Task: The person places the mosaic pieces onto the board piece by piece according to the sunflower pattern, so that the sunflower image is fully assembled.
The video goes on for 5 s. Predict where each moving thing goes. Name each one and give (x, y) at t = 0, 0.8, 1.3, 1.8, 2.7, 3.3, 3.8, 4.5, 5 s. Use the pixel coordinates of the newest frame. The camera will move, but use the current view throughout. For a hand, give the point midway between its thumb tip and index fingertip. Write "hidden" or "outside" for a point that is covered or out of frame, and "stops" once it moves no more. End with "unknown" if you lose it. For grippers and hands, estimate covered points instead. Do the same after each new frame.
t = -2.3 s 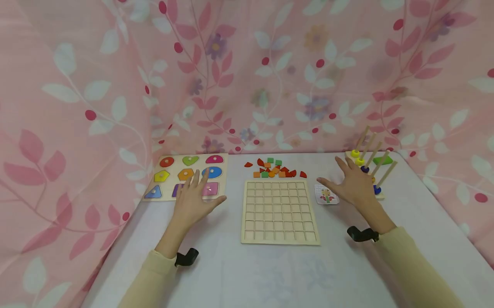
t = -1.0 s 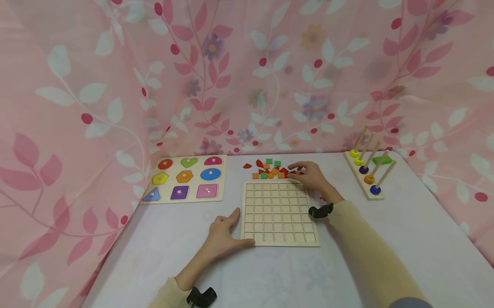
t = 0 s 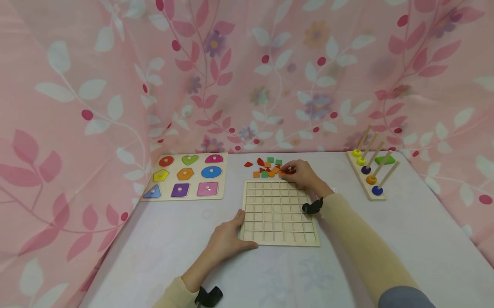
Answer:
orange square mosaic tile: (282, 174) (282, 174) (282, 173) (287, 170) (289, 169) (278, 186) (276, 191) stops
right hand: (280, 174) (282, 175) (282, 174) (287, 170) (289, 172) (278, 187) (276, 192) (274, 193) (283, 181)

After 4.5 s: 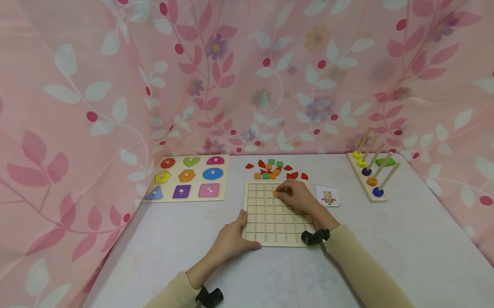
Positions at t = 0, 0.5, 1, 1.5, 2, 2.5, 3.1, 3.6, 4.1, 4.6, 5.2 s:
red triangular mosaic tile: (279, 169) (279, 169) (279, 169) (279, 169) (279, 169) (279, 168) (279, 168) (281, 168) (281, 168) (280, 174) (273, 189)
right hand: (275, 194) (284, 182) (299, 169) (297, 168) (280, 169) (279, 169) (278, 170) (278, 170) (279, 170) (279, 177) (271, 192)

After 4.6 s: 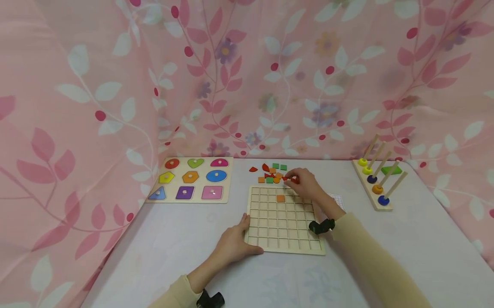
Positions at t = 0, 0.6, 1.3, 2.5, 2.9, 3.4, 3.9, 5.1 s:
red triangular mosaic tile: (285, 179) (277, 193) (273, 196) stops
right hand: (284, 182) (275, 196) (272, 199) (269, 197) (268, 198) (269, 200) (272, 200) (281, 199)

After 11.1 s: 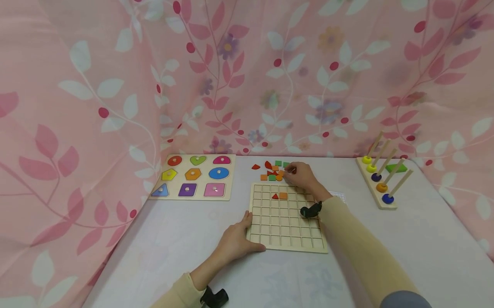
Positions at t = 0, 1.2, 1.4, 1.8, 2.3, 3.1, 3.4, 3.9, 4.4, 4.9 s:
red triangular mosaic tile: (276, 174) (274, 172) (273, 172) (275, 176) (286, 192) (291, 193) stops
right hand: (283, 173) (271, 172) (271, 172) (274, 178) (284, 195) (291, 197) stops

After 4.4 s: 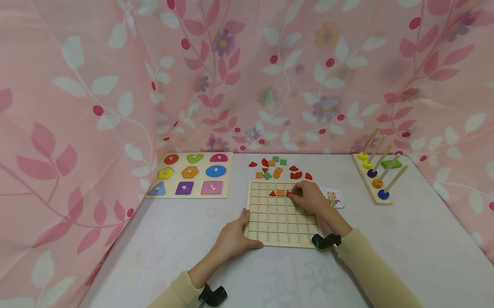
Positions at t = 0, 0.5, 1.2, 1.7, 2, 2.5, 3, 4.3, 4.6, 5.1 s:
right hand: (289, 197) (289, 196) (289, 196) (289, 196) (289, 195) (290, 194) (292, 191) (270, 192) stops

